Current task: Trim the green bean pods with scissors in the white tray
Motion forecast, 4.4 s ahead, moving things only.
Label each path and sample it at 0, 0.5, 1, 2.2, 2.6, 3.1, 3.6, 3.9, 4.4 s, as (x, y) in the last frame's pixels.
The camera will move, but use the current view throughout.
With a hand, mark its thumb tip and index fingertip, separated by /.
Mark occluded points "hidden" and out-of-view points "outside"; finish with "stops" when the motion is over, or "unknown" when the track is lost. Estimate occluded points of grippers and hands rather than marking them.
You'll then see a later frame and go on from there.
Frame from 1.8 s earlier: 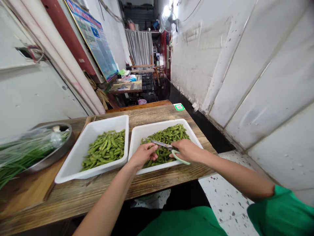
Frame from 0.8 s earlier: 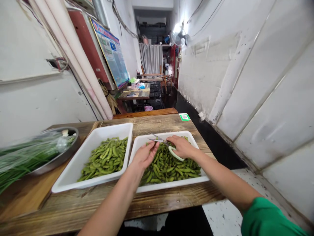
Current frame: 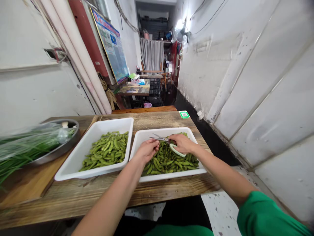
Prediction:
scissors with pale green handles: (170, 142) (171, 141) (171, 140) (173, 148) (176, 141) (172, 147) (180, 149) (177, 147) (174, 147)
green bean pod: hidden hidden hidden (158, 149) (156, 143) (159, 145) (149, 144) hidden hidden
left hand: (160, 142)/(159, 142) (155, 140)/(155, 142) (155, 154)/(153, 152) (163, 147)/(160, 148) (159, 140)/(158, 139) (160, 142)/(159, 140) (156, 150)/(155, 147) (159, 153)/(156, 152) (162, 144)/(162, 142)
right hand: (173, 146)/(170, 143) (175, 146)/(172, 140) (175, 146)/(171, 139) (170, 154)/(173, 150) (174, 151)/(176, 140) (170, 154)/(173, 151) (177, 156)/(181, 153) (174, 153)/(177, 149) (173, 156)/(174, 148)

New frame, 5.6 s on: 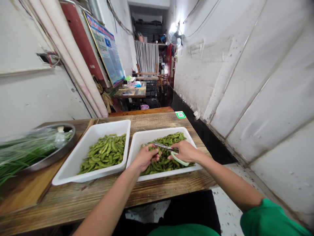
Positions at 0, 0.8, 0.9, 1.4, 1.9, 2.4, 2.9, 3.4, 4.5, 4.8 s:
green bean pod: (153, 149) (150, 150) (150, 150) (150, 156) hidden hidden hidden hidden hidden hidden
green bean pod: hidden hidden hidden hidden hidden (152, 139) (155, 140) (154, 156) (154, 145) (155, 147)
left hand: (161, 150)/(158, 149) (153, 145)/(153, 142) (154, 146)/(153, 143) (153, 150)/(153, 148) (147, 144)/(145, 143) (156, 141)/(157, 140) (159, 140)/(160, 142) (161, 154)/(161, 157) (155, 143)/(155, 143) (157, 146)/(157, 144)
right hand: (169, 158)/(173, 153) (168, 156)/(171, 150) (168, 156)/(172, 152) (174, 159)/(179, 158) (172, 155)/(176, 151) (171, 154)/(175, 149) (169, 154)/(171, 145) (171, 165)/(176, 161) (169, 155)/(170, 143) (171, 159)/(171, 147)

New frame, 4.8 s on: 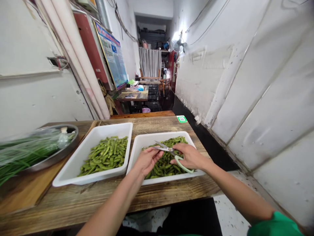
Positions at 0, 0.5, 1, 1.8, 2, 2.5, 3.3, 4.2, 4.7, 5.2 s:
scissors with pale green handles: (173, 153) (177, 155) (175, 154) (174, 157) (175, 159) (176, 154) (174, 158) (178, 154) (177, 154) (180, 153)
green bean pod: hidden hidden hidden (157, 155) (158, 158) (152, 151) (160, 157) hidden hidden hidden
left hand: (159, 149)/(159, 148) (140, 151)/(140, 150) (155, 158)/(154, 160) (163, 153)/(162, 158) (163, 155)/(162, 158) (155, 148)/(155, 145) (163, 157)/(162, 153) (161, 156)/(160, 155) (161, 157)/(158, 157) (164, 147)/(164, 145)
right hand: (173, 163)/(173, 151) (177, 166)/(178, 157) (176, 162)/(177, 152) (173, 166)/(175, 162) (174, 168)/(178, 166) (174, 163)/(175, 154) (173, 167)/(176, 162) (175, 161)/(178, 156) (175, 162)/(178, 156) (179, 162)/(179, 155)

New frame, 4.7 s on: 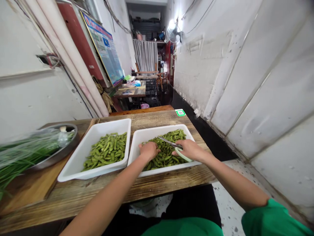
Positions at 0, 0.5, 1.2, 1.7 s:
left hand: (160, 150)/(157, 150) (161, 140)/(162, 138) (160, 144)/(161, 143) (159, 144)/(158, 144)

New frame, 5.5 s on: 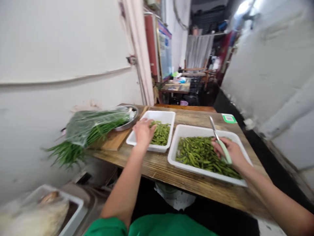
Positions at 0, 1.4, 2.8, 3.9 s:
scissors with pale green handles: hidden (210, 147) (213, 156) (220, 154)
green bean pod: hidden (191, 140) (196, 151) hidden
left hand: (157, 125)/(157, 121) (196, 141)/(196, 137) (203, 151)/(201, 155) (192, 160)/(194, 161)

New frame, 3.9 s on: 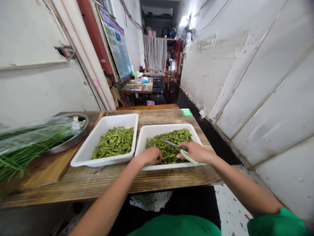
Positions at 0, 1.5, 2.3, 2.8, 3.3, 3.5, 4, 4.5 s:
green bean pod: hidden (157, 146) (160, 149) (161, 152) hidden hidden hidden hidden
left hand: (158, 162)/(160, 162) (162, 148)/(161, 146) (165, 150)/(166, 150) (164, 153)/(166, 153) (157, 153)/(159, 152) (161, 160)/(164, 161) (164, 142)/(165, 141) (164, 145)/(164, 147)

